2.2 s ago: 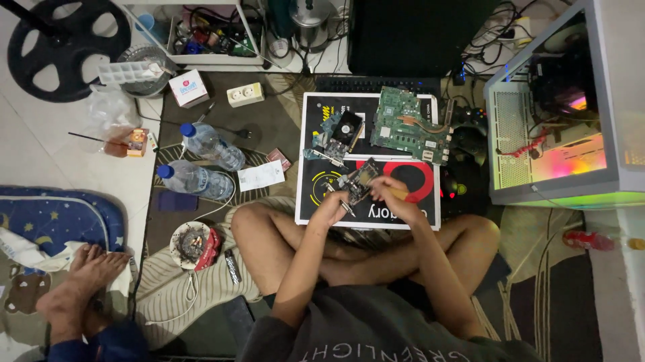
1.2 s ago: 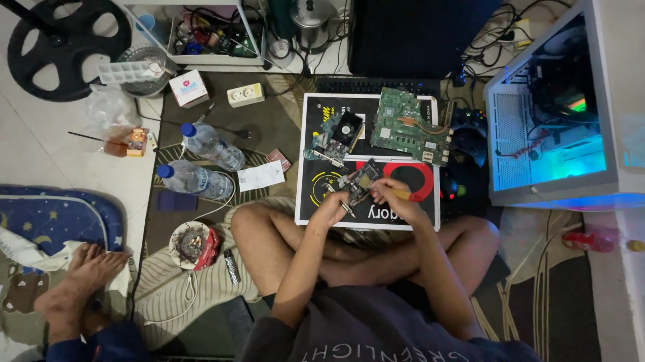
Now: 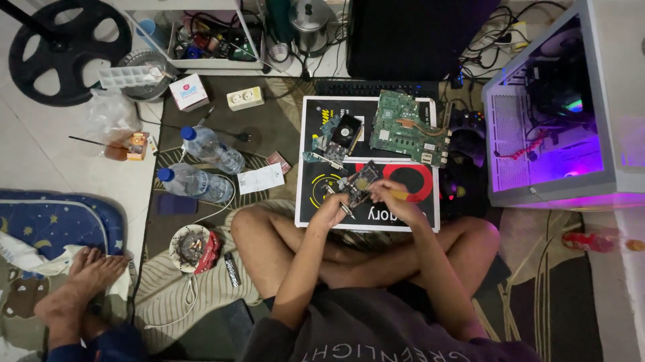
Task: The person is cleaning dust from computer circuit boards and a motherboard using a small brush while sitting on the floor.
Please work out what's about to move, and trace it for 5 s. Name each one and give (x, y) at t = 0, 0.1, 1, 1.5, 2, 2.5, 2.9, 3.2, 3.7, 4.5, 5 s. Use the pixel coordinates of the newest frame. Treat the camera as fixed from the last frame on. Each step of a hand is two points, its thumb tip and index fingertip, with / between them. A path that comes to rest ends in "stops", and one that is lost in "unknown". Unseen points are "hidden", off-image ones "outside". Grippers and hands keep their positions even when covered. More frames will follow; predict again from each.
left hand: (353, 202)/(356, 190) (356, 199)/(359, 187) (354, 199)/(359, 183) (354, 202)/(356, 190) (358, 198)/(360, 183) (359, 200)/(362, 180) (359, 200)/(362, 182) (352, 206)/(365, 179) (365, 201)/(367, 186) (359, 191)/(357, 166) (360, 187)/(358, 166)
right hand: (375, 187)/(371, 189) (385, 177)/(379, 178) (381, 177)/(376, 179) (374, 188)/(370, 189) (376, 190)/(373, 183) (385, 191)/(385, 176) (390, 206)/(384, 184) (378, 265)/(396, 226) (383, 274)/(399, 230) (454, 181)/(473, 170) (440, 177)/(452, 160)

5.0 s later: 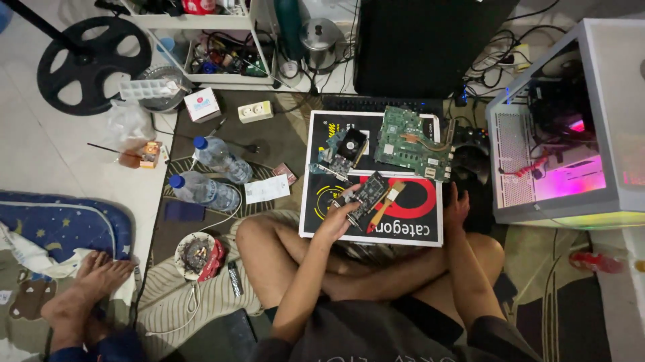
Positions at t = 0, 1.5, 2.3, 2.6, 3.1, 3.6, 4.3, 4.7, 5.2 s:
small wooden brush with a red tip: (386, 205) (386, 205) (386, 205) (386, 205) (384, 211) (394, 218) (403, 208) (387, 212) (384, 216)
left hand: (360, 204)/(358, 183) (361, 206)/(360, 187) (362, 206)/(362, 187) (362, 205)/(362, 186) (358, 210)/(360, 188) (351, 209)/(358, 190) (350, 219)/(361, 191) stops
right hand: (442, 197)/(454, 181) (445, 202)/(453, 189) (464, 192)/(475, 185) (409, 221)/(412, 208) (386, 220)/(383, 209) (400, 225)/(404, 223) (403, 213)/(401, 207) (385, 213)/(374, 207) (375, 211)/(365, 211)

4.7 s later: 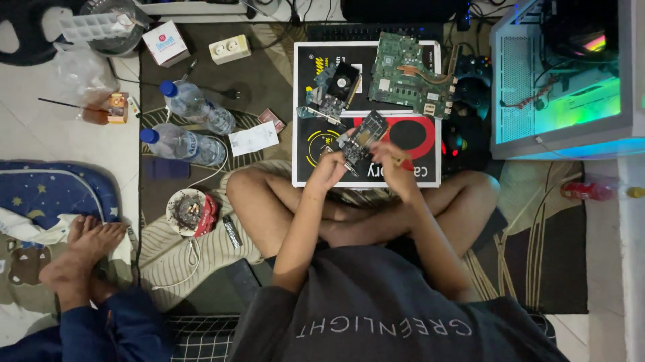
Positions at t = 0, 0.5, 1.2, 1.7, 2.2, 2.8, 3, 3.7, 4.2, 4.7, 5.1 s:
small wooden brush with a red tip: (387, 153) (383, 158) (387, 155) (418, 134) (390, 152) (520, 332) (514, 334) (498, 334) (424, 207) (391, 150) (384, 159)
left hand: (348, 159)/(357, 136) (349, 160)/(356, 136) (357, 154)/(358, 133) (353, 163)/(358, 133) (353, 166)/(359, 135) (359, 159)/(361, 130) (361, 159)/(362, 131) (363, 159)/(364, 132) (365, 152)/(365, 134) (357, 145)/(358, 132) (348, 141)/(352, 127)
right hand: (383, 154)/(371, 148) (372, 152)/(362, 153) (382, 153)/(373, 156) (419, 125)/(405, 129) (381, 148)/(373, 153) (464, 179)/(470, 170) (462, 180)/(468, 169) (455, 182)/(460, 167) (447, 180)/(452, 160) (403, 152)/(386, 143) (378, 153)/(371, 152)

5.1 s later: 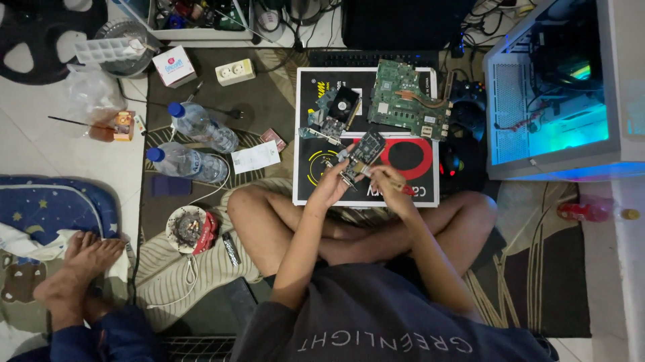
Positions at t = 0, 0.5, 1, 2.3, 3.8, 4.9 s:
small black circuit board without a fan: (362, 156) (365, 157) (360, 156) (338, 147) (340, 149) (362, 158)
small wooden brush with a red tip: (383, 178) (372, 183) (375, 189) (388, 182) (387, 194) (406, 176)
left hand: (349, 160)/(353, 146) (337, 153)/(353, 148) (322, 150)/(351, 147) (348, 174)/(345, 162) (355, 171)/(353, 165) (372, 185)/(370, 178)
right hand: (378, 171)/(371, 171) (362, 180)/(354, 174) (368, 186)/(361, 182) (380, 174)/(372, 174) (390, 191)/(378, 189) (395, 175)/(399, 170)

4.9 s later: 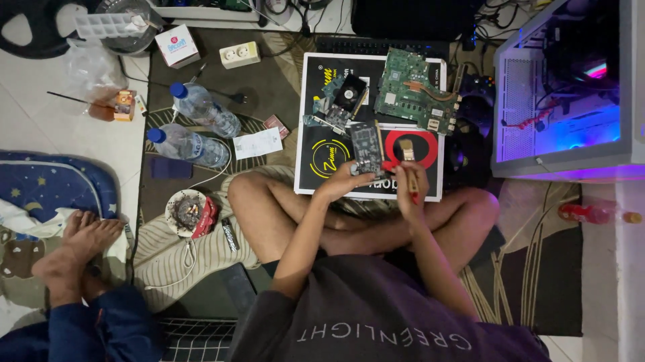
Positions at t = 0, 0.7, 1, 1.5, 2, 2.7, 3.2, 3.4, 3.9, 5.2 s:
small black circuit board without a fan: (366, 150) (369, 153) (372, 150) (372, 135) (370, 132) (381, 130) (427, 87) (429, 81) (421, 78) (421, 78)
small wooden brush with a red tip: (409, 169) (400, 171) (401, 171) (399, 167) (461, 127) (515, 155) (559, 216) (554, 217) (479, 197) (402, 160)
green motherboard with a copper heat pipe: (416, 92) (416, 92) (416, 92) (416, 92) (416, 89) (465, 106) (514, 145) (504, 148) (412, 161) (376, 158)
left hand: (375, 178)/(373, 170) (373, 172)/(373, 162) (375, 171)/(367, 158) (373, 153)/(365, 139) (382, 166)/(353, 122) (383, 164)/(379, 136) (421, 120)/(423, 92) (426, 112)/(427, 84) (368, 143)/(376, 144) (353, 160)/(358, 159)
right hand: (398, 168)/(403, 163) (384, 174)/(393, 164) (384, 172)/(393, 162) (389, 164)/(392, 160) (450, 122)/(463, 114) (510, 124)/(506, 133) (562, 179)/(553, 175) (556, 181)/(549, 173) (464, 177)/(459, 192) (398, 152)/(390, 152)

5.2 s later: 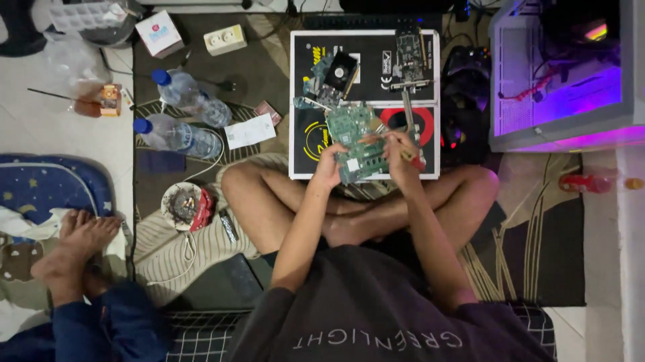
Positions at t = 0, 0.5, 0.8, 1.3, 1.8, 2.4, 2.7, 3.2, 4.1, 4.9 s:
small wooden brush with a red tip: (396, 144) (377, 140) (377, 135) (374, 143) (381, 148) (381, 145) (381, 153) stops
left hand: (346, 147)/(351, 145) (342, 138)/(347, 141) (338, 136)/(344, 138) (330, 128)/(346, 132) stops
right hand: (392, 136)/(383, 136) (366, 132)/(356, 133) (361, 127)/(354, 127) (358, 134)/(350, 137) (368, 139)/(359, 136) (373, 135)/(363, 136) (375, 141)/(360, 149) stops

